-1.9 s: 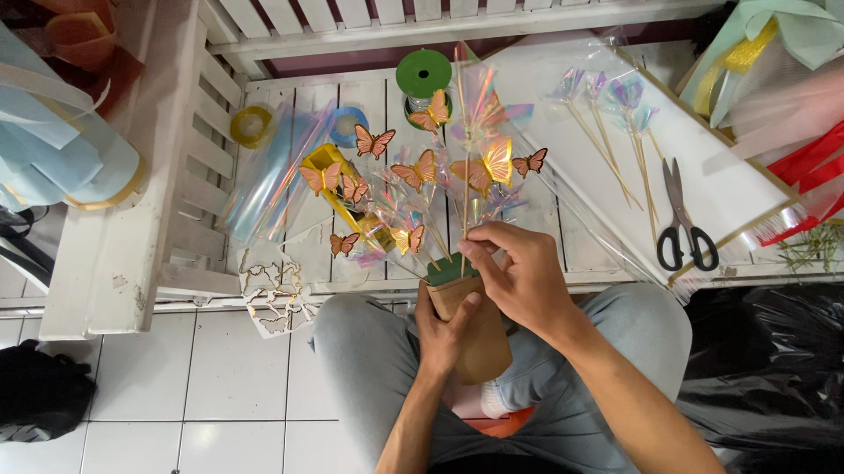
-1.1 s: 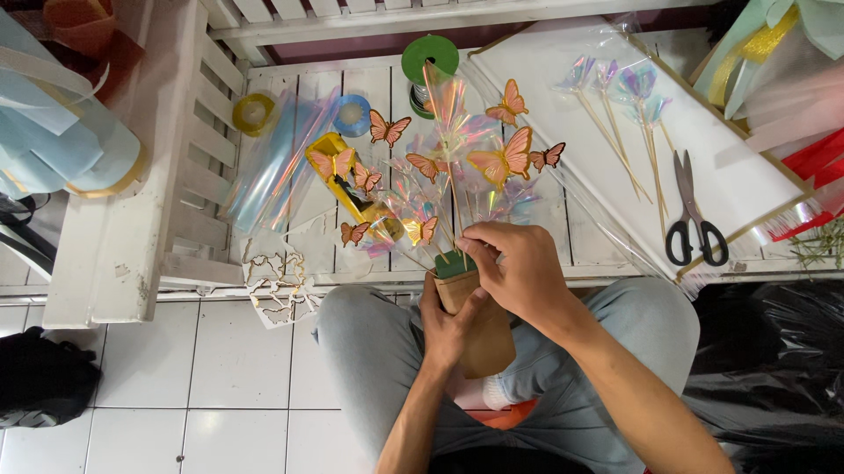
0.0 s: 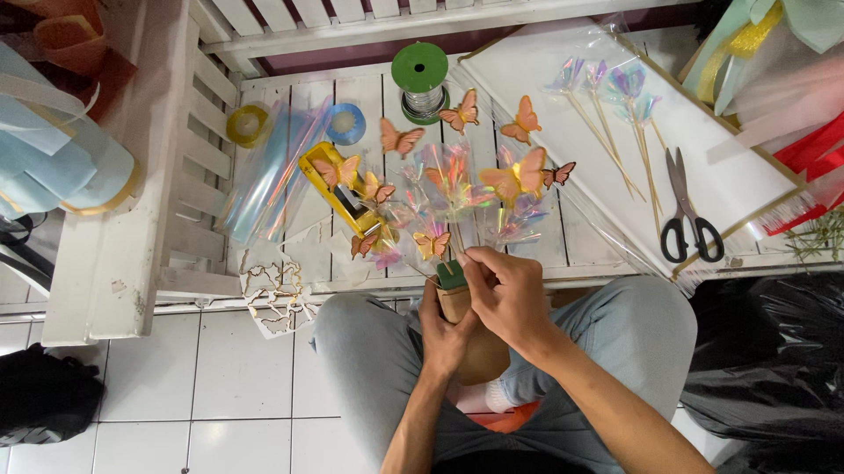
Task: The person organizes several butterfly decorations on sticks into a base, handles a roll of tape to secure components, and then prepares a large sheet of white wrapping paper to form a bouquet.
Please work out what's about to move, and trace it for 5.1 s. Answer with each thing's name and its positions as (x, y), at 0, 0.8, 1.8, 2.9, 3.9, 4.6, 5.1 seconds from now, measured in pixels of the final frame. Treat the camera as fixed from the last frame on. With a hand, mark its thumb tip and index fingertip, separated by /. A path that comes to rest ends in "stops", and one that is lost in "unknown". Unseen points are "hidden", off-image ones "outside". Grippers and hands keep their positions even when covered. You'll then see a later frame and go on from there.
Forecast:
brown paper-wrapped foam base with butterfly arrangement: (470, 324) (468, 322) (466, 324) (470, 317) (491, 327) stops
iridescent cellophane tuft on a stick: (454, 211) (467, 236) (454, 249) hidden hidden hidden hidden
iridescent cellophane tuft on a stick: (587, 121) (587, 121) (587, 121) (589, 125) hidden (319, 225) (382, 206)
small orange butterfly on a stick: (431, 245) (418, 246) (411, 244) (404, 242) (459, 244) (458, 229) (459, 232)
left hand: (478, 303)/(456, 274) (478, 302)/(460, 280) (472, 301)/(452, 273) (479, 295)/(453, 274) (515, 316)/(482, 272) (415, 278)/(395, 265) (441, 254)/(429, 243)
right hand: (468, 253)/(460, 265) (467, 255)/(463, 266) (459, 265)/(462, 288) (624, 181)/(628, 177) (524, 327)/(499, 272) (492, 326)/(498, 249) (489, 328)/(491, 250)

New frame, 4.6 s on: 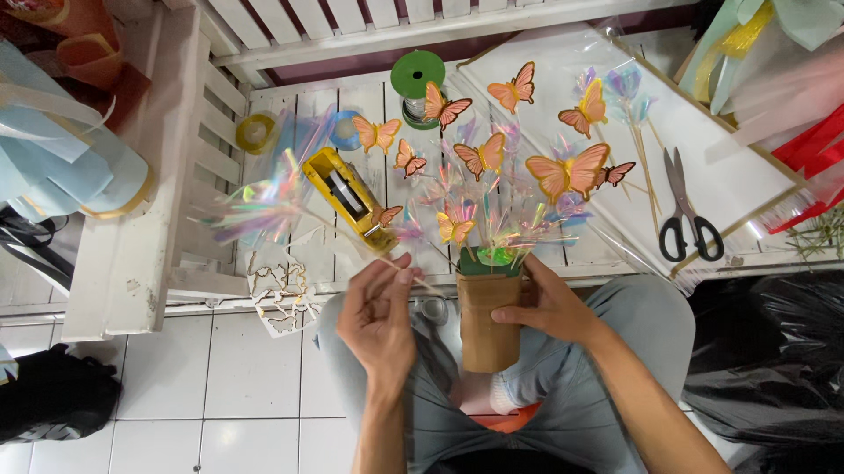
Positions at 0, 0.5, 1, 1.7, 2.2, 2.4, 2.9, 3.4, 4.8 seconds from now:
brown paper-wrapped foam base with butterfly arrangement: (489, 313) (488, 317) (492, 322) (489, 322) (491, 323) (488, 323) (491, 324) (490, 324) (488, 333)
iridescent cellophane tuft on a stick: (316, 224) (376, 205) (395, 212) (400, 221) (433, 246) (434, 251) (440, 258) (442, 262) hidden
small orange butterfly on a stick: (455, 228) (455, 231) (450, 235) (453, 243) (467, 233) (457, 247) (457, 256) (453, 258) (468, 262)
left hand: (409, 274)/(390, 261) (435, 251)/(422, 240) (443, 259)/(435, 251) (432, 258)/(422, 249) (462, 273)/(458, 269) (454, 276)/(449, 270) (459, 276)/(459, 273) (460, 283)/(463, 287) (492, 309)/(478, 287)
right hand: (489, 322)/(495, 247) (485, 323)/(487, 248) (488, 324)/(489, 253) (492, 328)/(494, 260) (494, 330)/(491, 268) (494, 329)/(492, 268) (493, 332)/(494, 276) (493, 330)/(493, 275) (500, 210)/(520, 218)

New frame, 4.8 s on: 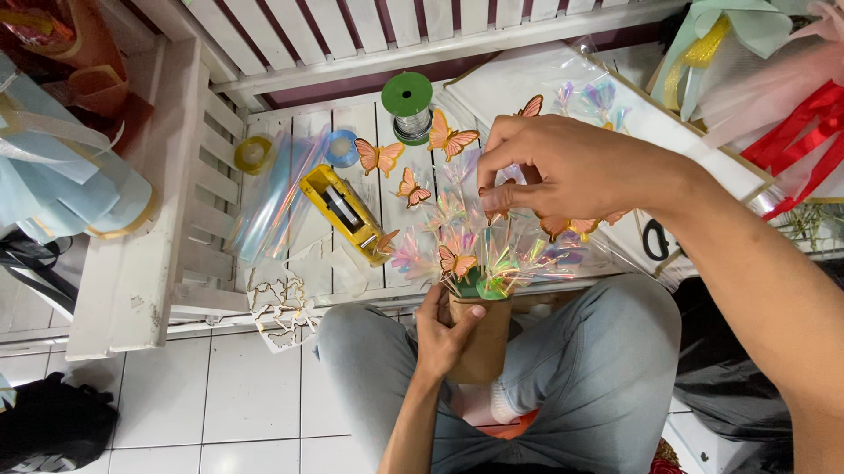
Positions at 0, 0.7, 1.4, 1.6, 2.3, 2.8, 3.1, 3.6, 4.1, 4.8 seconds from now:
left hand: (481, 307)/(467, 287) (484, 308)/(465, 276) (473, 302)/(459, 285) (474, 301)/(460, 281) (476, 300)/(455, 273) (475, 307)/(455, 278) (466, 303)/(450, 307) (461, 317)/(451, 296) (461, 303)/(453, 285) (462, 309)/(455, 295)
right hand: (478, 206)/(498, 213) (473, 208)/(488, 217) (540, 214)/(535, 228) (531, 229)/(554, 255) (545, 224)/(552, 222) (449, 267)/(474, 260) (459, 306)/(463, 306) (442, 281)/(442, 277) (446, 282)/(446, 278) (443, 283)/(441, 286)

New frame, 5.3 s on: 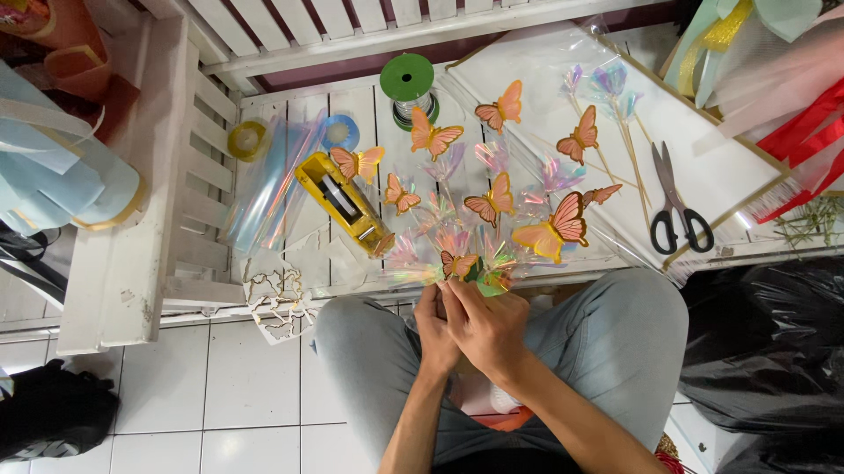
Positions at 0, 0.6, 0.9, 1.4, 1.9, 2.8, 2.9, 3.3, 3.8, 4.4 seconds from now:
small orange butterfly on a stick: (458, 266) (475, 273) (459, 256) (444, 251) (447, 255) (455, 253) (463, 253) (454, 265) stops
left hand: (459, 298)/(454, 286) (453, 295)/(445, 294) (449, 297)/(442, 290) (461, 300)/(455, 301) (461, 302)/(450, 288) (451, 293)/(449, 284) (451, 301)/(451, 291) (433, 304)/(428, 281) (466, 297)/(447, 271) (473, 305)/(450, 276)
right hand: (448, 280)/(446, 288) (437, 262)/(441, 288) (436, 262)/(447, 296) (440, 278)/(438, 274) (445, 283)/(443, 288) (446, 284)/(450, 269) (440, 292)/(448, 273) (441, 300)/(424, 296) (459, 282)/(458, 269) (463, 276)/(458, 273)

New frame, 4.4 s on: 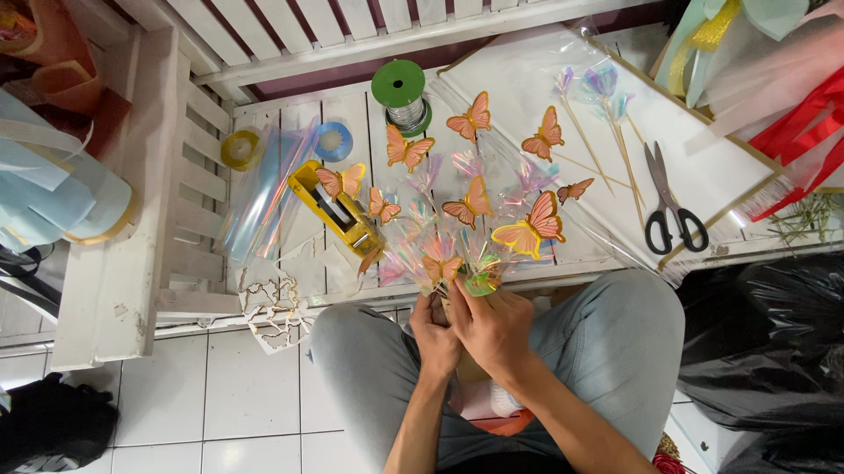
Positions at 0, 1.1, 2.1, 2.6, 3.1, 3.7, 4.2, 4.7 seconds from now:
brown paper-wrapped foam base with butterfly arrangement: (473, 327) (477, 311) (491, 315) (486, 321) (488, 323) (488, 321) (488, 326) (492, 327)
iridescent cellophane tuft on a stick: (582, 132) (580, 178) (376, 253) (307, 192) (348, 190) (342, 206) (356, 202) (385, 222)
small orange butterfly on a stick: (442, 269) (415, 239) (476, 216) (470, 233) (464, 244) (470, 243) (461, 253) (461, 247)
left hand: (469, 307)/(446, 278) (469, 281)/(449, 247) (410, 263)/(414, 241) (363, 221)/(348, 207) (389, 226)/(376, 208) (394, 237)/(379, 221) (409, 245)/(394, 232) (434, 256)/(429, 254)
right hand: (457, 279)/(451, 276) (597, 182)/(606, 164) (494, 308)/(484, 264) (495, 313)/(483, 269) (492, 320)/(480, 278) (494, 317)/(483, 277) (491, 325)/(479, 283) (495, 322)/(484, 278)

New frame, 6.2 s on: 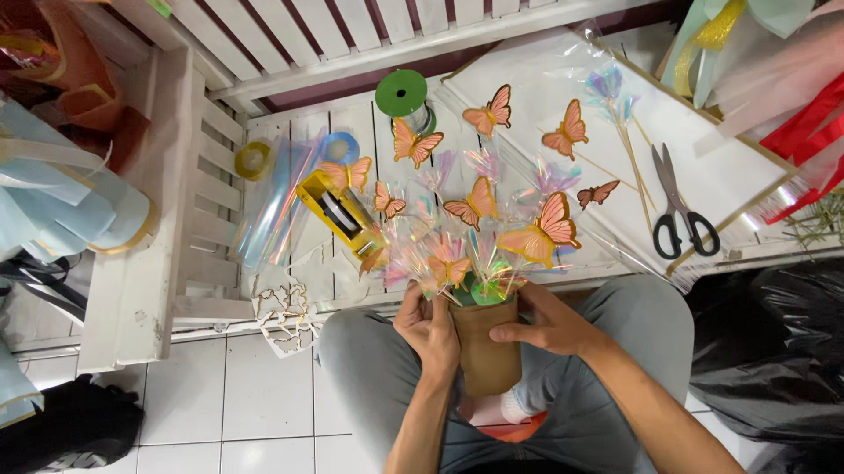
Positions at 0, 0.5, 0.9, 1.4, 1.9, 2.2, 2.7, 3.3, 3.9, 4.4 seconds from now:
brown paper-wrapped foam base with butterfly arrangement: (488, 337) (488, 337) (490, 343) (488, 341) (486, 340) (491, 340) (483, 338) (464, 310) (445, 305) (447, 308)
iridescent cellophane tuft on a stick: (409, 261) (406, 269) (409, 271) (405, 273) (401, 276) (405, 273) (406, 258) hidden hidden hidden
iridescent cellophane tuft on a stick: (628, 145) (628, 145) (628, 145) (628, 145) (628, 145) (628, 145) (628, 145) (628, 145) (630, 123) (651, 98)
small orange butterfly on a stick: (448, 271) (433, 283) (442, 283) (431, 281) (435, 290) (437, 285) (443, 272) (415, 263) (372, 253) (376, 252)
left hand: (441, 285)/(442, 282) (421, 291)/(420, 289) (435, 300)/(430, 295) (432, 296)/(434, 297) (430, 286)/(428, 287) (430, 291)/(430, 296) (425, 285)/(425, 285) (471, 286)/(448, 271) (444, 281)/(416, 256) (446, 281)/(422, 261)
right hand: (488, 333)/(475, 289) (480, 331)/(475, 269) (489, 341)/(479, 290) (467, 336)/(476, 265) (481, 340)/(469, 293) (479, 337)/(473, 286) (481, 334)/(472, 284) (513, 289)/(519, 261) (639, 175)/(647, 165) (652, 145)/(659, 147)

